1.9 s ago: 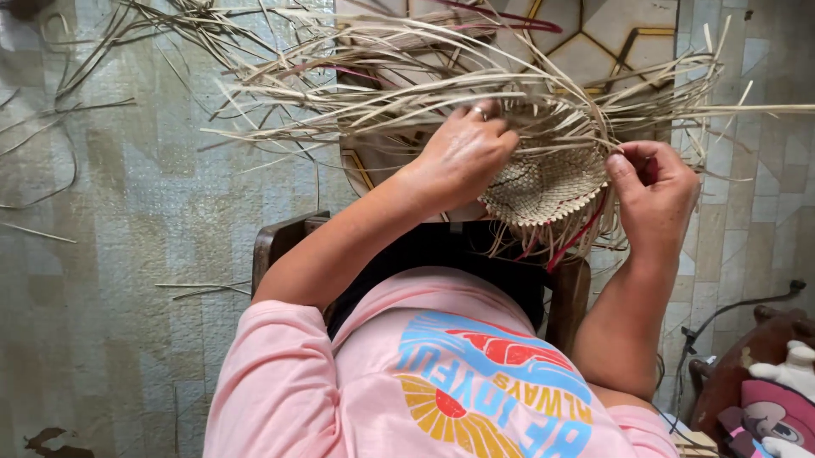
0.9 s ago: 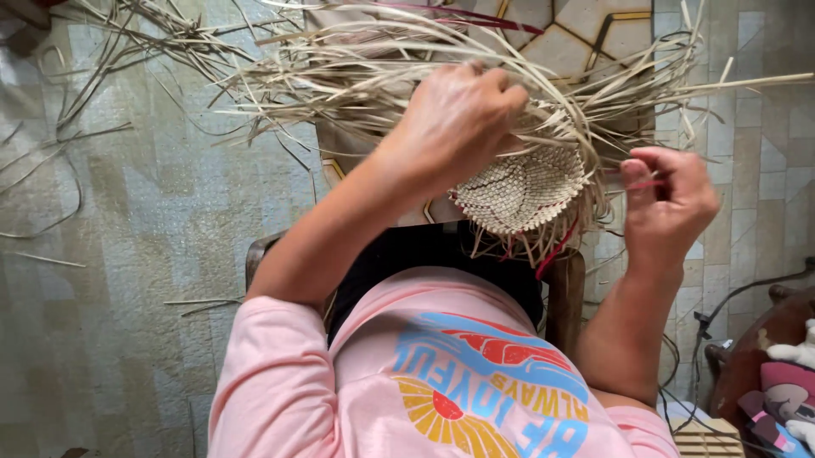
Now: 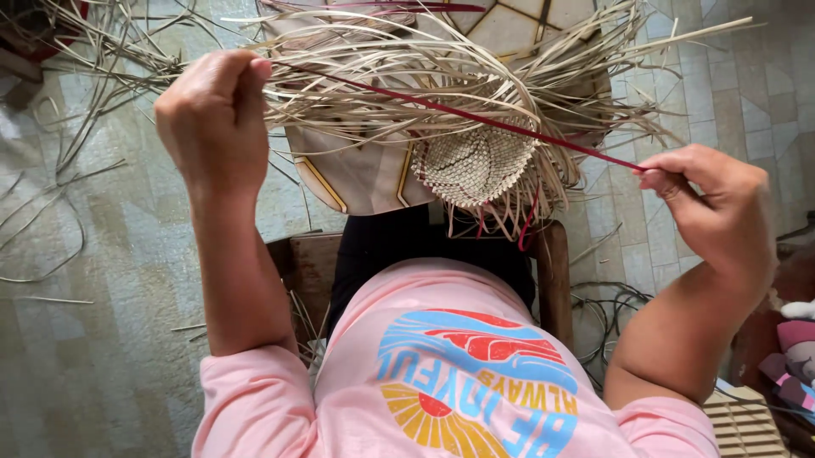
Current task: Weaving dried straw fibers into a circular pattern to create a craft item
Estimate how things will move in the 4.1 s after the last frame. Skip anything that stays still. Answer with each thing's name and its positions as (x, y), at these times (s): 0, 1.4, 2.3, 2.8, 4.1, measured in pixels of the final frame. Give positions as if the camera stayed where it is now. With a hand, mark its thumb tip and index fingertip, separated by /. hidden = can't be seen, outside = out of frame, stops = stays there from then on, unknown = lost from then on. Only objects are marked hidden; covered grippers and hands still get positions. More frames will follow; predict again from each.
red straw strip: (465, 114) (391, 189) (439, 227) (358, 202) (444, 211)
left hand: (263, 52)/(263, 72) (450, 196)/(450, 182) (424, 173)/(451, 145) (264, 105)/(287, 91) (432, 208)/(438, 190)
right hand: (644, 173)/(642, 172) (574, 203)/(572, 190) (429, 263)/(431, 266) (450, 276)/(450, 268) (473, 225)/(468, 192)

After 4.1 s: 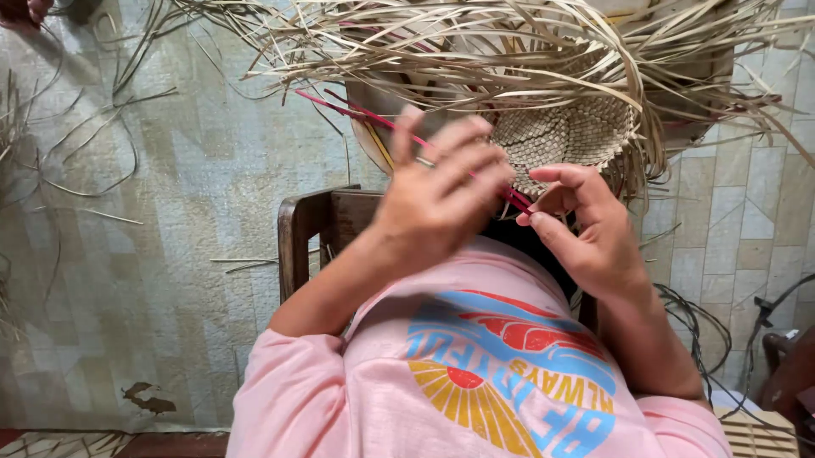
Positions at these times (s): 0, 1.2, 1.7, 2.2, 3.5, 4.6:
woven straw basket with loose fibers: (567, 121) (567, 121) (547, 134) (537, 118) (546, 129) (528, 134)
red straw strip: (507, 193) (568, 252) (529, 204) (601, 209) (544, 157) (520, 147)
left hand: (499, 191)/(508, 172) (563, 248)/(546, 248) (409, 116)/(437, 80) (571, 148)/(572, 142) (541, 146)/(532, 140) (486, 138)/(484, 143)
right hand: (537, 214)/(537, 176) (587, 263)/(581, 258) (564, 212)/(560, 206) (507, 194)/(505, 192) (573, 141)/(584, 134) (568, 155)/(579, 135)

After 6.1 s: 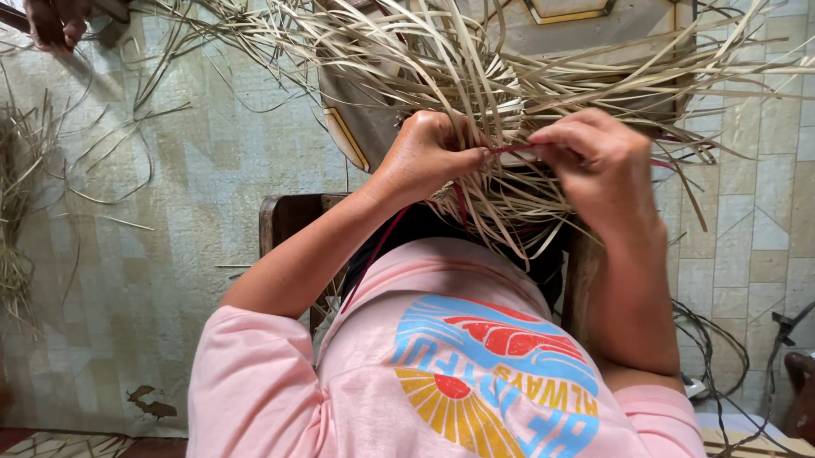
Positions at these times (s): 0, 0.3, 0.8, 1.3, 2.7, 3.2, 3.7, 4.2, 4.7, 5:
woven straw basket with loose fibers: (481, 130) (481, 127) (471, 126) (467, 127) (462, 132) (457, 131) (455, 127) (456, 136) (453, 135) (451, 128)
red straw strip: (507, 149) (528, 140) (490, 146) (475, 152) (468, 160) (467, 161) (499, 146) (481, 157) (486, 164) (592, 137)
left hand: (491, 156)/(481, 162) (483, 153)/(484, 156) (473, 162)/(467, 162) (465, 156)/(468, 157) (466, 165)/(472, 162) (468, 167)/(470, 164) (469, 164)/(470, 159) (464, 167)/(467, 161) (471, 175)/(474, 166) (468, 175)/(467, 171)
right hand: (536, 145)/(530, 141) (593, 119)/(596, 116) (505, 136)/(511, 130) (485, 148)/(480, 147) (475, 148)/(482, 151) (476, 155)/(480, 151) (465, 189)/(468, 187) (490, 181)/(487, 171) (479, 174)/(478, 173) (490, 175)/(490, 172)

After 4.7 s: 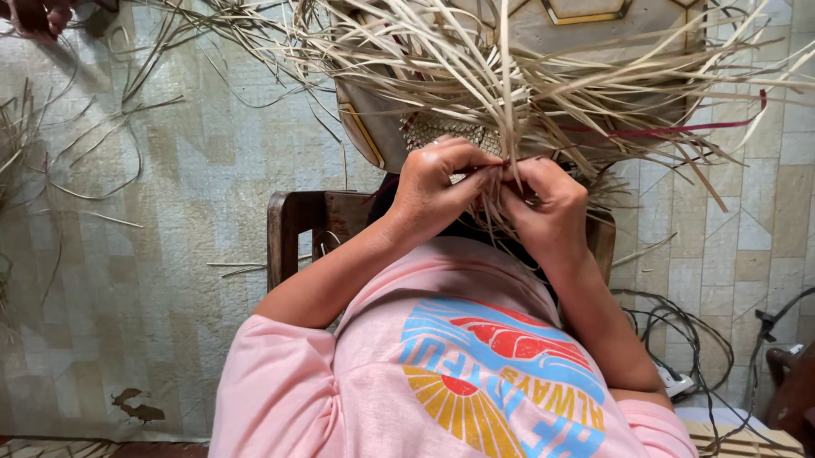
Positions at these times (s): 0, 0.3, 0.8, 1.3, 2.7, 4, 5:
woven straw basket with loose fibers: (478, 130) (476, 123) (478, 111) (481, 111) (479, 121) (461, 104) (463, 108)
red straw strip: (509, 160) (620, 134) (657, 90) (638, 91) (633, 98) (649, 102) (498, 125)
left hand: (495, 170)/(498, 162) (495, 170)/(493, 166) (496, 155)/(493, 148) (491, 151)/(491, 143) (478, 136)/(480, 133) (484, 135)/(475, 125) (479, 135)/(476, 133)
right hand: (501, 169)/(501, 169) (511, 171)/(512, 168) (497, 145)/(510, 128) (506, 151)/(510, 143) (507, 160)/(515, 144) (495, 147)/(506, 140) (511, 146)/(519, 133)

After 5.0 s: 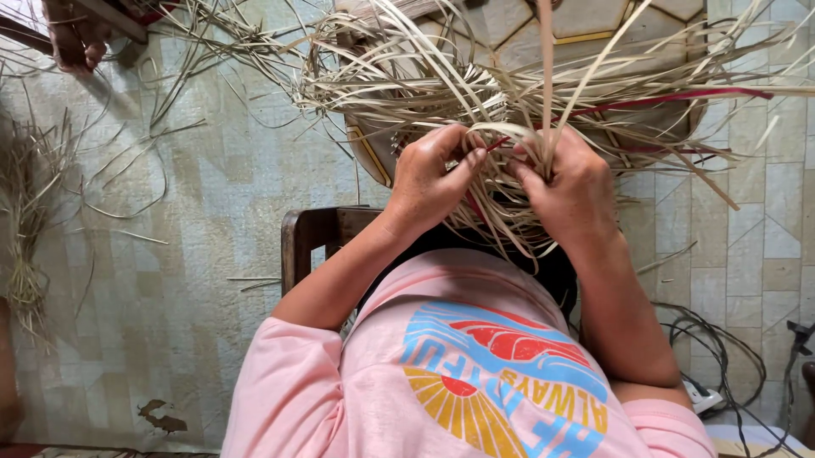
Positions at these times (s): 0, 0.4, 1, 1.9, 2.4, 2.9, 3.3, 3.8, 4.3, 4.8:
red straw strip: (499, 142) (610, 109) (628, 121) (595, 131) (665, 103) (579, 93) (593, 105) (610, 120) (609, 125) (556, 125)
left hand: (480, 153)/(478, 150) (481, 153)/(479, 146) (500, 160)/(494, 155) (492, 169)/(484, 160) (480, 163)/(465, 166) (485, 157)/(482, 154) (494, 170)/(489, 162) (484, 159)/(480, 153) (483, 156)/(475, 155) (483, 170)/(482, 161)
right hand: (515, 161)/(521, 148) (496, 184)/(498, 176) (504, 142)/(504, 134) (504, 179)/(510, 168) (577, 166)/(584, 147) (491, 137)/(504, 135) (499, 157)/(506, 141) (499, 181)/(508, 170) (501, 169)/(516, 147) (500, 142)/(505, 138)

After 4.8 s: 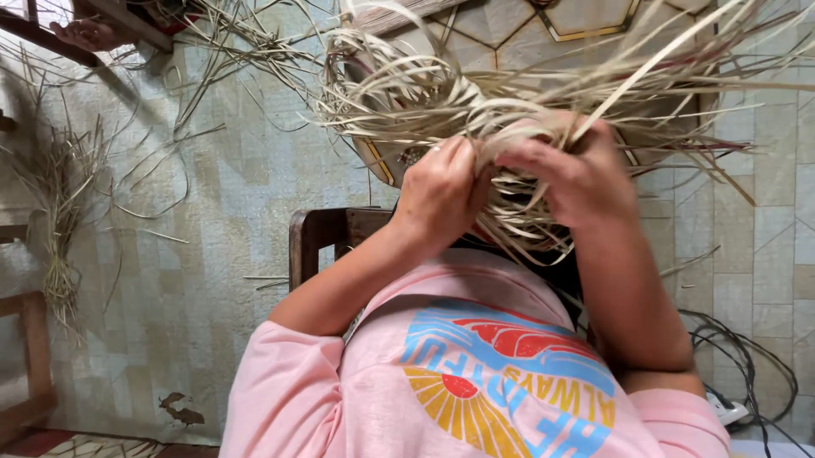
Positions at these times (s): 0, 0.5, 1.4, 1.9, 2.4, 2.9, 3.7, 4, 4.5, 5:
woven straw basket with loose fibers: (458, 127) (460, 134) (430, 145) (514, 135) (500, 99) (498, 83) (465, 72) (477, 96) (498, 115) (494, 112)
red straw strip: (558, 123) (517, 124) (475, 119) (572, 196) (532, 105) (514, 102) (494, 62) (507, 95) (651, 62) (516, 132)
left hand: (484, 168)/(482, 159) (493, 131)/(481, 125) (299, 124)/(352, 162) (434, 17)/(464, 38) (461, 136)/(460, 107) (498, 114)/(505, 100) (476, 73)/(484, 62) (494, 104)/(504, 94) (512, 130)/(505, 132) (504, 114)/(505, 122)

